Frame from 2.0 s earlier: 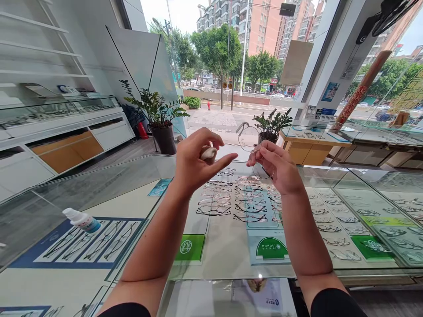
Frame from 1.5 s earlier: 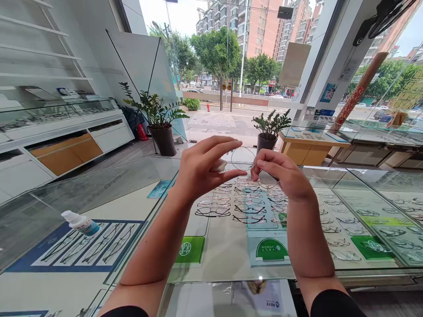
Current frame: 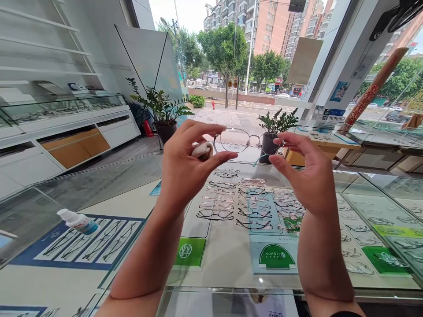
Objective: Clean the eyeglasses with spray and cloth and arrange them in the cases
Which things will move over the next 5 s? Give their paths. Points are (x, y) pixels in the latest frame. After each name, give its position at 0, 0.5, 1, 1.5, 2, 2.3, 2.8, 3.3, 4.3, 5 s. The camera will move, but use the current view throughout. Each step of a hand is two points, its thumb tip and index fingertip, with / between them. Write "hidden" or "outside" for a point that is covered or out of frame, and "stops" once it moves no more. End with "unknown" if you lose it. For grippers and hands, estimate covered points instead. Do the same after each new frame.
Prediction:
beige cleaning cloth: (202, 151) (201, 151) (200, 154) (210, 157) (216, 160) (216, 160) (199, 148) (201, 147) (201, 148) (208, 154)
left hand: (238, 153)/(228, 132) (238, 154)/(227, 131) (235, 151)/(230, 130) (243, 152)/(234, 134) (248, 156)/(236, 139) (248, 156)/(236, 139) (232, 145)/(224, 127) (233, 144)/(224, 127) (236, 144)/(225, 128) (244, 149)/(229, 130)
right hand: (269, 156)/(277, 137) (272, 156)/(279, 137) (273, 157)/(279, 137) (278, 154)/(279, 134) (280, 154)/(278, 136) (280, 155)/(278, 136) (272, 153)/(277, 134) (275, 152)/(280, 128) (275, 150)/(278, 131) (278, 152)/(278, 132)

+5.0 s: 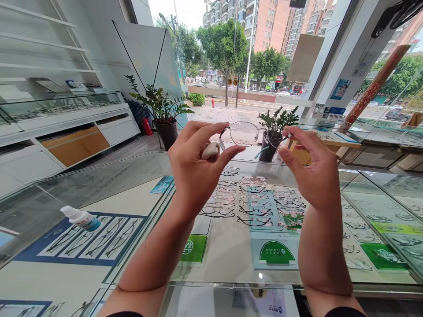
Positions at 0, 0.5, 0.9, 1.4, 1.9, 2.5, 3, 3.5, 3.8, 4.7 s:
thin metal eyeglasses with teal temple tips: (261, 135) (261, 135) (262, 135) (262, 136) (261, 135) (259, 132) (256, 127) (253, 128) (251, 128) (252, 132)
left hand: (247, 146)/(231, 126) (247, 147)/(232, 129) (247, 147)/(232, 128) (247, 149)/(234, 128) (247, 147)/(233, 126) (239, 142)/(229, 126) (243, 143)/(224, 115) (243, 141)/(219, 114) (240, 140)/(218, 113) (238, 142)/(214, 112)
right hand: (280, 149)/(280, 129) (279, 149)/(279, 130) (279, 150)/(280, 130) (279, 149)/(279, 130) (280, 149)/(280, 130) (280, 149)/(284, 126) (277, 150)/(288, 119) (271, 146)/(279, 116) (269, 146)/(277, 116) (290, 136)/(281, 121)

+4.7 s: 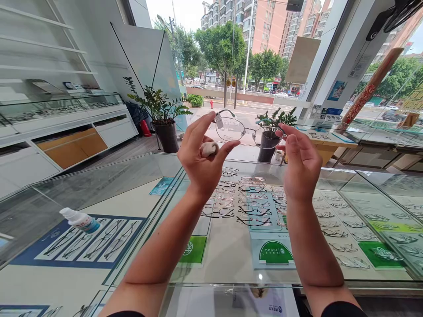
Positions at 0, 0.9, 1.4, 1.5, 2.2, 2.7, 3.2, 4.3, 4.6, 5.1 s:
beige cleaning cloth: (209, 150) (212, 149) (214, 147) (215, 147) (226, 153) (224, 155) (216, 150) (226, 166) hidden hidden
thin metal eyeglasses with teal temple tips: (251, 133) (252, 134) (252, 134) (254, 134) (255, 149) (256, 155) (258, 142) (232, 173) (228, 183) (228, 183)
left hand: (237, 143)/(214, 114) (241, 144)/(220, 115) (242, 142)/(223, 114) (244, 144)/(227, 117) (254, 160)/(246, 132) (253, 164)/(245, 135) (247, 143)/(239, 139) (226, 170)/(225, 171) (222, 176)/(223, 177) (222, 179)/(223, 178)
right hand: (287, 137)/(279, 122) (291, 138)/(277, 130) (287, 139)/(273, 129) (285, 139)/(272, 129) (261, 153)/(259, 157) (259, 156)/(255, 159) (260, 148)/(257, 148) (260, 148)/(263, 167) (256, 150)/(261, 168) (253, 153)/(260, 172)

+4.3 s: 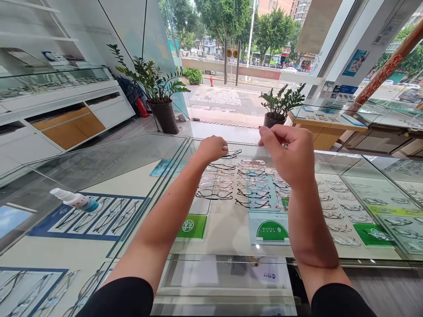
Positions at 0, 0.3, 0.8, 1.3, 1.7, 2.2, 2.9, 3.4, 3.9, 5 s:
beige cleaning cloth: (224, 148) hidden hidden hidden hidden (219, 128) (224, 134) (225, 130) (230, 131) (204, 118)
thin metal eyeglasses with teal temple tips: (230, 156) (226, 166) (226, 166) (226, 166) (226, 166) hidden hidden hidden hidden hidden
dark-rimmed eyeglasses: (227, 154) (227, 154) (229, 155) (229, 155) (228, 153) (247, 122) (255, 126) (255, 121) (252, 122) (226, 99)
left hand: (224, 152)/(223, 153) (220, 159)/(221, 159) (221, 161)/(221, 161) (225, 161)/(225, 159) (224, 157)/(225, 155) (235, 132)/(246, 126) (257, 133)/(249, 137) (254, 128)/(246, 134) (248, 132)/(246, 136) (228, 110)/(224, 125)
right hand: (260, 127)/(264, 149) (256, 129)/(261, 150) (253, 132)/(260, 155) (248, 135)/(258, 157) (249, 136)/(258, 156) (249, 129)/(253, 142) (252, 132)/(253, 143) (260, 129)/(259, 140) (295, 115)/(296, 105) (260, 134)/(258, 133)

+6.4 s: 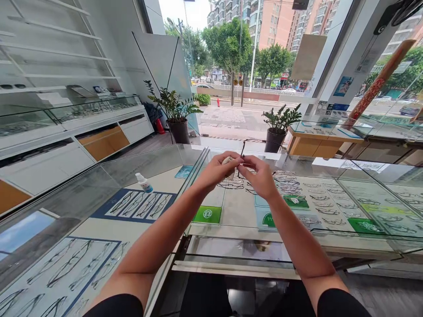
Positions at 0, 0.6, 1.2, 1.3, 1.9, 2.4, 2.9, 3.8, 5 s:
beige cleaning cloth: (219, 169) (203, 197) (192, 196) stops
dark-rimmed eyeglasses: (241, 158) (261, 177) (268, 180) (269, 181) (267, 182) (258, 182) stops
small white spray bottle with blue label: (145, 183) (145, 183) (145, 183) (145, 183) (170, 178) (212, 187) (205, 181) (203, 179) (198, 178)
left hand: (246, 160)/(239, 163) (208, 188)/(205, 182) (163, 177)/(144, 169) (158, 180)/(135, 174) (183, 175)/(178, 175) (218, 177)/(218, 181) (210, 166)/(214, 175) (209, 165)/(212, 171) (201, 163)/(207, 170)
right hand: (236, 166)/(236, 162) (257, 179)/(257, 176) (262, 183)/(264, 180) (262, 184)/(264, 181) (260, 184)/(260, 182) (252, 185)/(251, 184) stops

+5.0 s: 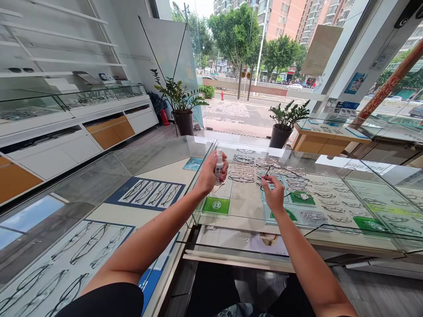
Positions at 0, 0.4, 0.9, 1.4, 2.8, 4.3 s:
dark-rimmed eyeglasses: (268, 176) (268, 176) (268, 177) (268, 177) (248, 187) (259, 181)
small white spray bottle with blue label: (219, 167) (220, 168) (221, 169) (224, 167) (238, 184) hidden
left hand: (220, 153)/(223, 161) (219, 152)/(223, 162) (222, 153)/(224, 166) (226, 158)/(226, 158) (243, 176)/(240, 185) unknown
right hand: (263, 179)/(261, 179) (263, 179)/(261, 179) (263, 179)/(260, 179) (263, 179)/(261, 179) (247, 189)/(245, 191) (260, 180)/(255, 182)

